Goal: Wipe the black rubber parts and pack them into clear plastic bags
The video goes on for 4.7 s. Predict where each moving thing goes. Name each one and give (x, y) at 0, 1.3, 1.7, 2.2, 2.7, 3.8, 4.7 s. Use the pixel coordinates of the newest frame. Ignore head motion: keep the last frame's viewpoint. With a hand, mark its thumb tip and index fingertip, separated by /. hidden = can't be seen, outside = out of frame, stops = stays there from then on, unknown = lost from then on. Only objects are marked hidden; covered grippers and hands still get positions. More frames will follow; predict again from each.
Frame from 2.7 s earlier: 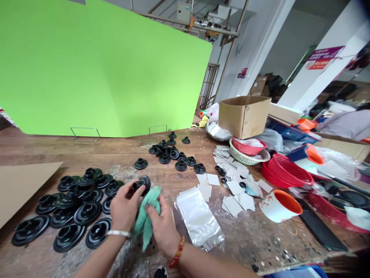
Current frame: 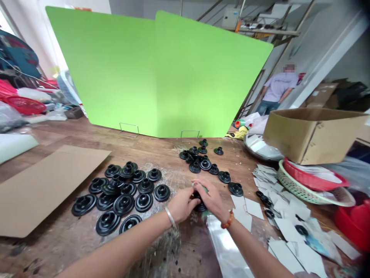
green cloth: (205, 191) (196, 204) (208, 211) (202, 222) (209, 255) (197, 257) (192, 205)
black rubber disc: (198, 201) (184, 198) (189, 205) (187, 212) (189, 226) (176, 233) (155, 214)
left hand: (199, 199)/(203, 194) (191, 202)/(188, 189) (198, 207)/(192, 195) (195, 213)/(191, 200) (198, 235)/(193, 215) (187, 249)/(178, 216) (156, 218)/(157, 203)
right hand: (197, 183)/(194, 184) (190, 190)/(187, 186) (199, 196)/(195, 190) (194, 216)/(187, 208) (195, 231)/(187, 221) (179, 230)/(179, 231) (186, 193)/(191, 197)

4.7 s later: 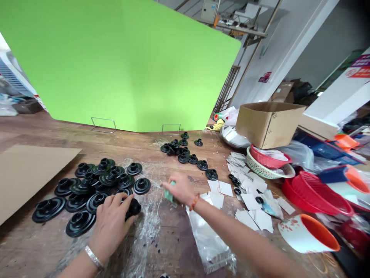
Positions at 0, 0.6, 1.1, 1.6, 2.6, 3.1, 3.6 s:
green cloth: (169, 193) (175, 174) (157, 201) (171, 181) (175, 186) (169, 190) (164, 156)
black rubber disc: (183, 158) (171, 170) (150, 205) (143, 169) (145, 171) stops
black rubber disc: hidden hidden hidden hidden (157, 186) (156, 174) (133, 150)
left hand: (133, 210)/(134, 196) (144, 192)/(144, 187) (166, 203)/(167, 198) (142, 166)/(144, 166) (167, 194)/(164, 178) (164, 174)/(158, 166) (137, 154)/(134, 152)
right hand: (164, 183)/(169, 186) (172, 171)/(170, 169) (155, 194)/(152, 193) (163, 169)/(166, 174) (171, 171)/(170, 174) (167, 171)/(165, 169) (161, 149)/(162, 145)

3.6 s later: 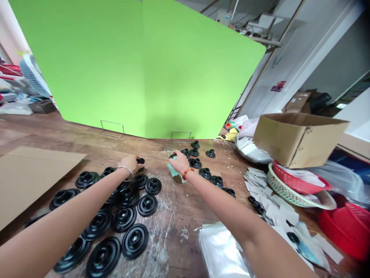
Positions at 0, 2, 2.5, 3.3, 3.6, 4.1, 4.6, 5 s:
green cloth: (174, 168) (177, 166) (186, 187) (177, 212) (179, 217) (201, 182) (189, 211) (181, 219)
black rubber disc: (140, 161) hidden (134, 171) (134, 171) (134, 171) (134, 171) hidden hidden
black rubber disc: (173, 156) (153, 170) stops
black rubber disc: hidden (176, 159) (173, 176) (172, 193) (172, 201) (131, 168) (133, 171) (133, 171)
black rubber disc: hidden hidden hidden (201, 175) (201, 175) (194, 169) (174, 203) (177, 236)
left hand: (144, 164)/(141, 161) (157, 163)/(155, 160) (185, 176)/(182, 177) (192, 228)/(189, 212) (179, 202)/(173, 188) (136, 166)/(130, 164) (168, 190)/(172, 194) (187, 223)/(184, 214)
right hand: (171, 160)/(172, 155) (176, 158)/(177, 156) (181, 179)/(178, 170) (183, 210)/(178, 209) (187, 194)/(177, 202) (196, 172)/(194, 162) (184, 210)/(178, 202) (177, 219)/(169, 212)

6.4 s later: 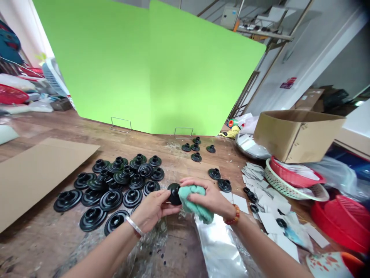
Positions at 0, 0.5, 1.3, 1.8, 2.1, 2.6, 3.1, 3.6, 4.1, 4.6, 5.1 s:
green cloth: (195, 202) (178, 209) (209, 182) (182, 194) (179, 209) (193, 186) (192, 194) (191, 205) (172, 201) (209, 186) (224, 189)
black rubber disc: (175, 194) (178, 188) (133, 179) (124, 187) (124, 187) hidden hidden hidden hidden hidden hidden
black rubber disc: (214, 174) (214, 174) (202, 169) (176, 206) (172, 184) (140, 167) (134, 163) (132, 167) hidden hidden hidden
black rubber disc: (196, 157) (196, 157) (196, 157) (196, 157) (196, 157) (196, 157) (185, 170) (168, 192) (170, 186) (119, 171) (102, 176)
black rubber disc: (224, 185) (224, 185) (224, 185) (224, 185) (224, 185) (224, 185) (224, 185) (224, 185) (224, 185) (220, 182) (216, 177)
left hand: (177, 192)/(179, 195) (177, 188)/(180, 186) (137, 179)/(137, 172) (184, 202)/(186, 201) (175, 189)/(177, 184) (137, 164)/(137, 160) (136, 161)/(137, 156) (174, 189)/(175, 188) (172, 189)/(171, 182) (117, 169)/(114, 162) (116, 174)/(112, 163)
right hand: (189, 200)/(180, 189) (182, 191)/(173, 193) (203, 175)/(203, 172) (179, 198)/(174, 189) (186, 181)/(180, 183) (185, 168)/(188, 171) unknown

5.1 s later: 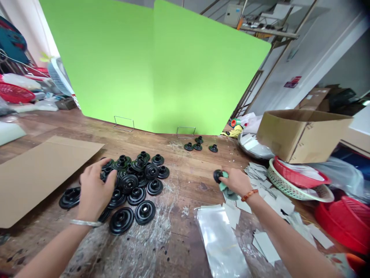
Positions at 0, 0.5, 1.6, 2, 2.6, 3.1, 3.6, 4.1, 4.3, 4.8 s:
green cloth: (227, 188) (177, 197) (195, 163) (194, 160) (194, 194) (187, 194) (203, 160) (199, 155) (199, 164) (201, 203)
black rubber disc: (107, 173) (89, 179) hidden hidden hidden hidden hidden hidden hidden hidden
black rubber disc: (219, 176) (172, 198) (121, 165) (110, 162) (103, 164) (103, 164) hidden hidden hidden hidden
black rubber disc: (188, 147) (188, 147) (188, 147) (187, 151) (179, 200) (178, 191) (140, 189) (144, 189) hidden hidden
black rubber disc: (198, 146) (198, 146) (198, 146) (198, 146) (198, 146) (198, 146) (198, 146) (196, 150) (192, 160) (174, 200)
left hand: (121, 172)/(116, 161) (180, 194)/(180, 191) (117, 160)/(117, 160) (110, 159)/(112, 154) (183, 209)/(183, 192) (187, 197)/(181, 185) (143, 193)/(146, 184) (143, 189)/(145, 185) (160, 188)/(162, 190) (179, 195)/(180, 192)
right hand: (220, 178)/(220, 174) (175, 199)/(168, 184) (189, 150)/(192, 151) (188, 149)/(190, 147) (181, 191)/(176, 183) (185, 192)/(187, 182) (201, 156)/(200, 149) (195, 148)/(196, 145) (195, 160)/(194, 156) (202, 204)/(188, 182)

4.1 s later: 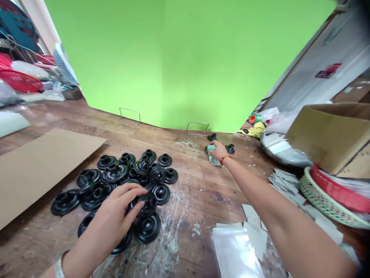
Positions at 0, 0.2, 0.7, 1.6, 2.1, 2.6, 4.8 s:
green cloth: (213, 156) (214, 168) (228, 242) (203, 240) (223, 168) hidden (213, 149)
black rubber disc: (209, 150) (205, 163) (187, 231) (188, 225) (147, 180) (141, 179) hidden
black rubber disc: (230, 149) (230, 149) (230, 149) (230, 149) (230, 149) hidden (131, 173)
left hand: (145, 203)/(148, 196) (167, 206)/(169, 206) (194, 225)/(194, 214) (208, 240)/(201, 211) (163, 188)/(153, 167) (150, 182)/(145, 165) (123, 177)/(122, 168)
right hand: (208, 148)/(209, 145) (209, 163)/(207, 159) (227, 242)/(208, 206) (205, 214)/(195, 204) (220, 158)/(221, 155) unknown

